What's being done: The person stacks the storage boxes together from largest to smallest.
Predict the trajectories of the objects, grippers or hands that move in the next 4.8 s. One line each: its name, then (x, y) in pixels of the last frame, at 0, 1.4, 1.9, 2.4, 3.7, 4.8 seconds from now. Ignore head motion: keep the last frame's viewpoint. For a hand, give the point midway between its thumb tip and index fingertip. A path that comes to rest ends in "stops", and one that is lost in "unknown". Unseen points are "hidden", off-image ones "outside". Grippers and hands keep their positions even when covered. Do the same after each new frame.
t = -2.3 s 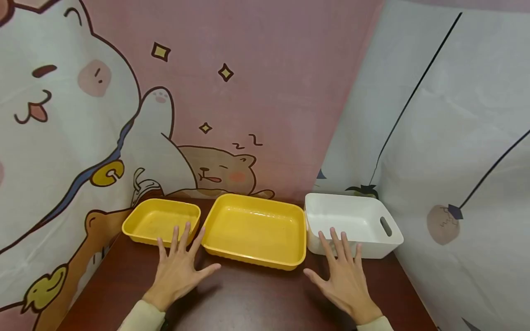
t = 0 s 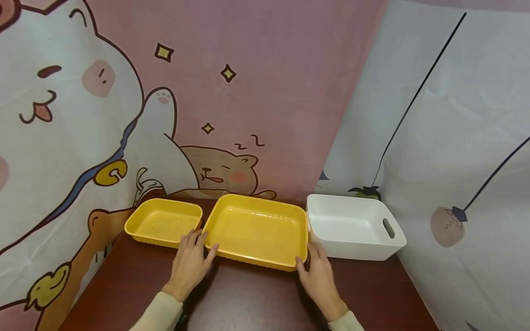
large yellow tray: (256, 232) (255, 233) (255, 235) (254, 236) (255, 244) (255, 249)
left hand: (217, 240) (209, 239) (208, 241) (206, 245) (206, 255) (205, 262)
right hand: (308, 252) (309, 252) (310, 252) (311, 253) (313, 259) (313, 266)

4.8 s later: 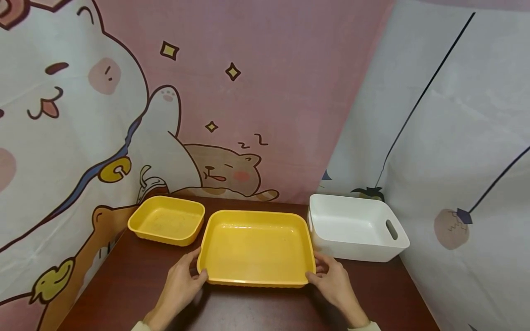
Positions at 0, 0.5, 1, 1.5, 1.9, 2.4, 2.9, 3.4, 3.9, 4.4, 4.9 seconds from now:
left hand: (207, 259) (208, 262) (208, 263) (208, 262) (208, 258) (212, 254) (225, 248) (240, 242) (256, 237) (270, 235) (279, 234)
right hand: (315, 266) (317, 268) (318, 269) (317, 267) (320, 263) (325, 259) (328, 255) (334, 250) (344, 244) (351, 240) (352, 236)

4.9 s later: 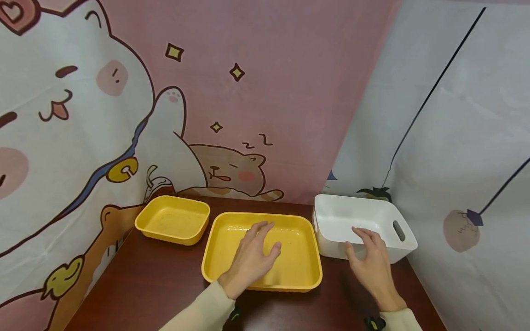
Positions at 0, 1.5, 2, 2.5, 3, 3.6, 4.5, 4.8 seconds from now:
left hand: (283, 234) (302, 232) (310, 229) (315, 228) (321, 227) (322, 226) (325, 225) (329, 226)
right hand: (358, 237) (369, 233) (375, 230) (381, 228) (389, 226) (397, 225) (403, 228) (408, 227)

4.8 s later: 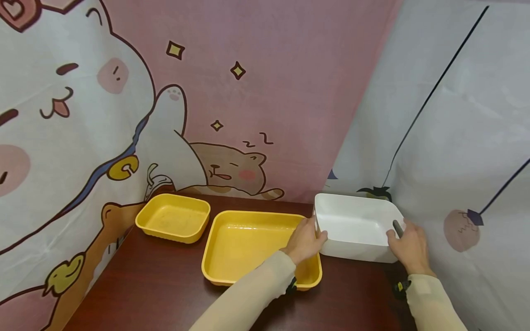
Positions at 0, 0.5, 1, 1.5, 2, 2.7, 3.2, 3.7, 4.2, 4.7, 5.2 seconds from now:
white storage box with handles: (362, 227) (362, 227) (362, 227) (362, 227) (363, 226) (365, 220) (364, 216) (364, 213) (358, 210) (347, 210) (333, 209)
left hand: (329, 225) (329, 224) (329, 226) (332, 229) (333, 227) (332, 221) (329, 217) (325, 212) (319, 209) (309, 208) (293, 206)
right hand: (408, 227) (412, 231) (411, 233) (410, 232) (417, 234) (425, 228) (428, 220) (431, 216) (426, 215) (414, 214) (398, 212)

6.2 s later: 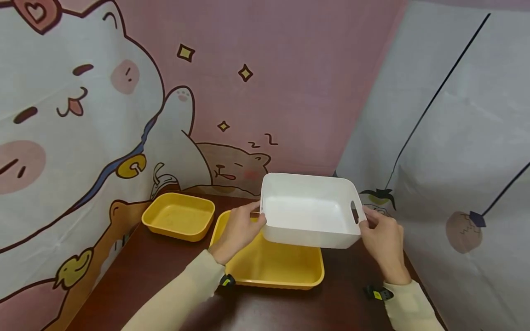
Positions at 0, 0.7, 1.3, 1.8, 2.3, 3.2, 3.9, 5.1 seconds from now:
white storage box with handles: (311, 211) (298, 214) (288, 218) (282, 222) (278, 226) (271, 233) (270, 235) (269, 238)
left hand: (270, 208) (256, 213) (246, 218) (240, 223) (234, 227) (227, 236) stops
right hand: (371, 215) (358, 217) (347, 221) (339, 226) (334, 231) (326, 236) (324, 240) (321, 243)

